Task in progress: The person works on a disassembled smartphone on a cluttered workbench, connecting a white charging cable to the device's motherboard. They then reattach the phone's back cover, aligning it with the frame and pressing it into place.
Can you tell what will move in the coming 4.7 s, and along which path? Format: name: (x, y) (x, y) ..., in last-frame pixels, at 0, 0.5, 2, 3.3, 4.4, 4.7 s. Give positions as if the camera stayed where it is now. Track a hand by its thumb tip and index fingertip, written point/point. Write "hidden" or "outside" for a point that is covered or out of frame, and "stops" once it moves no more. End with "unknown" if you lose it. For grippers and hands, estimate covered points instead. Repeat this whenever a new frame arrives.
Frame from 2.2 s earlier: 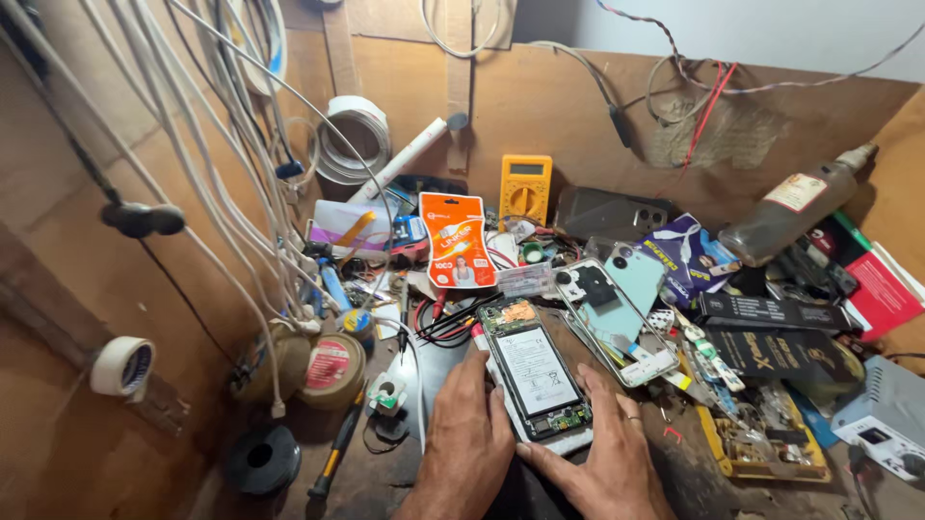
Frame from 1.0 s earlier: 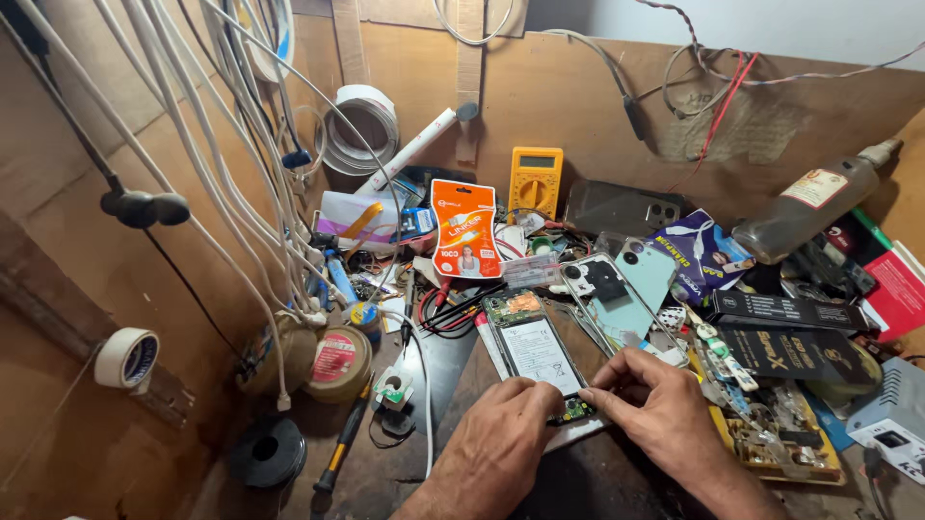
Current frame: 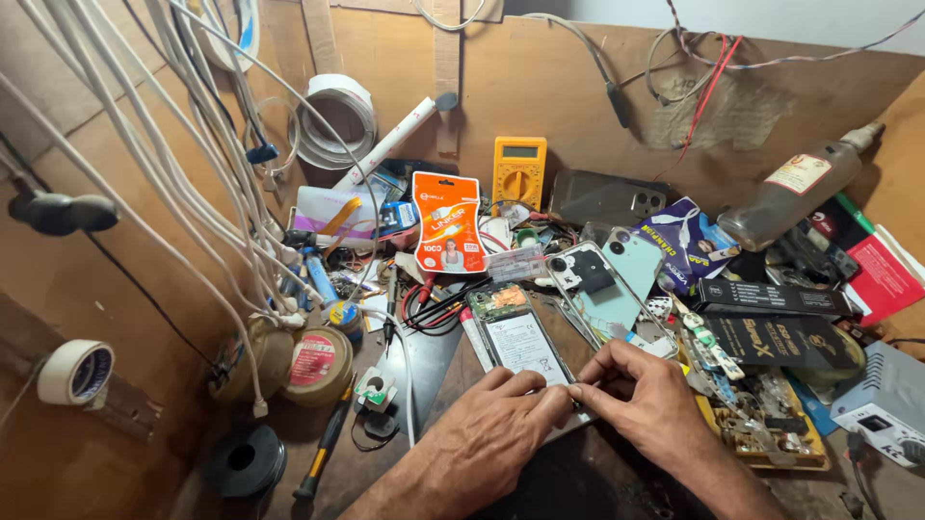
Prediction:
opened smartphone body with exposed battery: (523, 347) (534, 350) (534, 350) (534, 350) (543, 361) (547, 369)
white phone back frame with camera cutouts: (604, 302) (606, 307) (539, 343) (540, 343) (612, 317) (602, 321)
flat white pad with red end: (565, 425) (565, 425) (565, 425) (565, 425) (568, 431) (578, 439)
left hand: (531, 436)/(553, 408) (531, 420)/(541, 380) (461, 335)/(447, 307) (456, 392)/(458, 385) (506, 395)/(561, 328) (517, 414)/(549, 334)
right hand: (575, 390)/(587, 385) (613, 355)/(651, 329) (536, 395)/(600, 336) (534, 387)/(602, 338) (604, 371)/(676, 336) (597, 373)/(669, 337)

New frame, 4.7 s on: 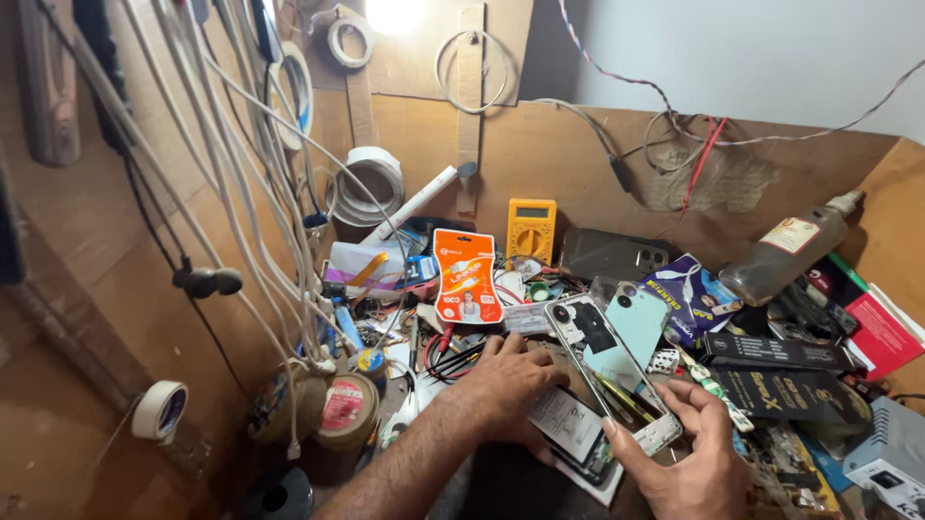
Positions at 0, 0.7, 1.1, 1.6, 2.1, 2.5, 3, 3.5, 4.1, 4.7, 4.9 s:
white phone back frame with camera cutouts: (611, 374) (552, 405) (549, 406) (553, 409) (552, 407) (553, 402) (551, 398) (549, 401) (546, 402) (538, 397) (539, 391)
flat white pad with red end: (593, 488) (529, 442) stops
left hand: (534, 465)/(563, 386) (470, 358)/(469, 364) (475, 372)/(476, 370) (477, 375)/(479, 371) (456, 350)/(445, 359) (520, 492)/(487, 441) (487, 416)/(478, 401) (532, 396)/(494, 314) (502, 361)/(481, 323) (496, 365)/(487, 340) (491, 358)/(484, 343)
right hand: (610, 425)/(676, 390) (568, 459)/(616, 377) (564, 461)/(602, 383) (576, 465)/(609, 387) (572, 463)/(613, 387) (573, 453)/(616, 383) (567, 455)/(621, 381) (563, 458)/(606, 388) (559, 459)/(595, 381) (563, 424)/(579, 394) (571, 416)/(597, 381)

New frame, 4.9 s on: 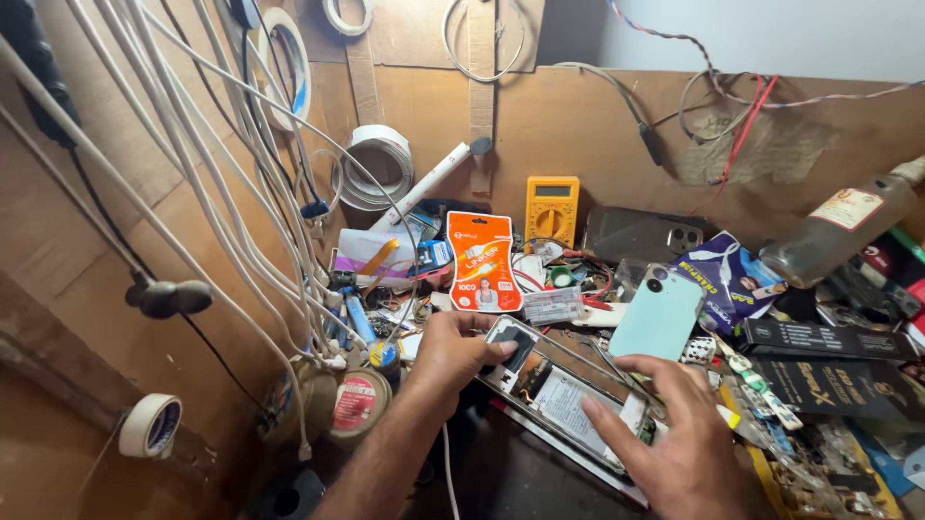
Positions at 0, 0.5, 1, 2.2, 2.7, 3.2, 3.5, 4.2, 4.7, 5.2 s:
opened smartphone body with exposed battery: (565, 400) (566, 409) (558, 411) (529, 391) stops
white phone back frame with camera cutouts: (564, 383) (532, 329) (524, 334) (540, 392) stops
left hand: (511, 348)/(504, 331) (475, 295)/(470, 278) (463, 306)/(456, 292) (492, 384)/(481, 349) (493, 385)/(479, 353) (493, 385)/(480, 351) (494, 385)/(480, 351) (490, 385)/(472, 357) stops
right hand: (600, 413)/(629, 375) (572, 458)/(616, 368) (577, 461)/(585, 350) (542, 393)/(549, 398) (516, 406)/(532, 413) (521, 409)/(539, 416) (528, 406)/(549, 417) stops

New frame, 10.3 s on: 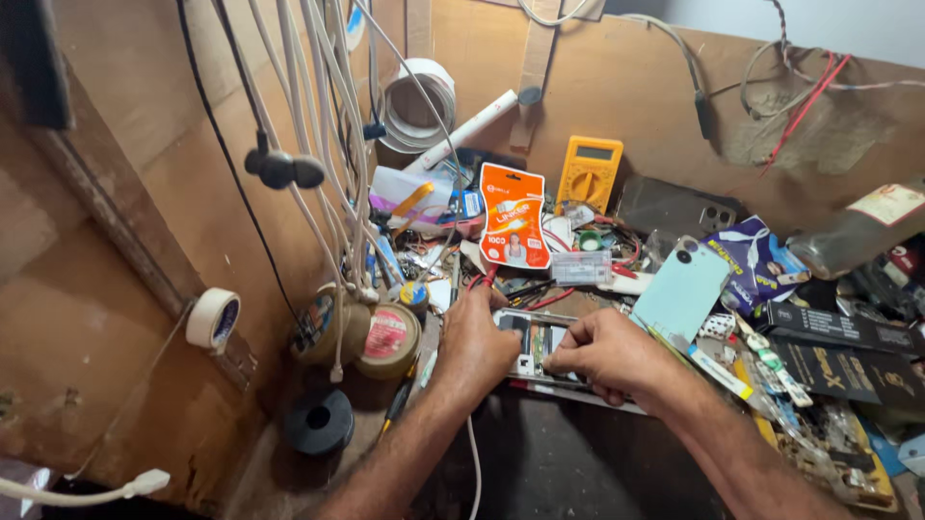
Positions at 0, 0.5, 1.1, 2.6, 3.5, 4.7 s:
left hand: (510, 331)/(496, 302) (510, 331)/(497, 304) (533, 350)/(494, 302) stops

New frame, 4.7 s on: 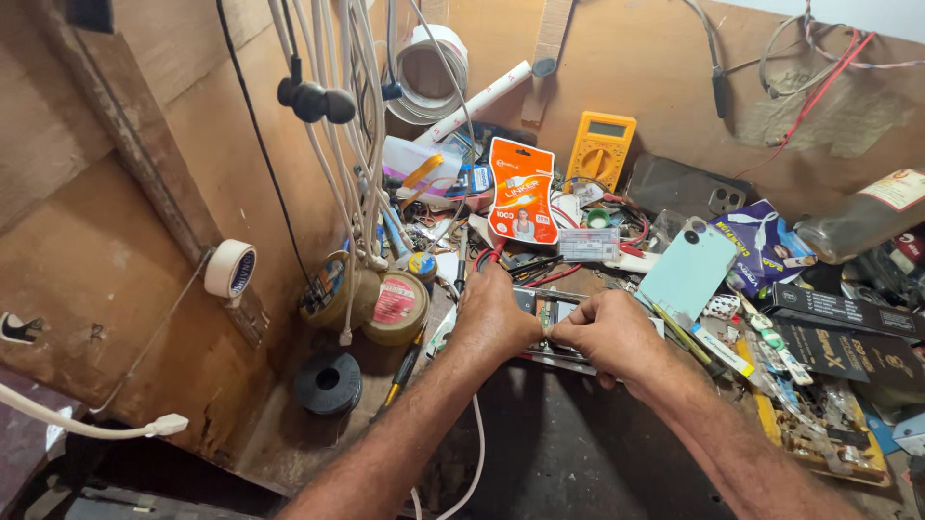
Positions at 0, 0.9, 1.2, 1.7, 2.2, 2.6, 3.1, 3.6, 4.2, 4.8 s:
left hand: (536, 321)/(498, 284) (531, 319)/(498, 286) (532, 319)/(496, 282) (533, 318)/(498, 282) (537, 315)/(498, 284) (536, 317)/(497, 282) (537, 311)/(497, 281) (540, 310)/(500, 290) (543, 301)/(504, 289) (506, 311)/(494, 308)
right hand: (554, 331)/(568, 345) (551, 331)/(567, 344) (550, 330)/(568, 344) (550, 332)/(568, 346) (549, 333)/(568, 345) (551, 332)/(568, 346) (549, 331)/(567, 343) (600, 359)/(619, 292) (612, 386)/(612, 297) (618, 390)/(614, 299)

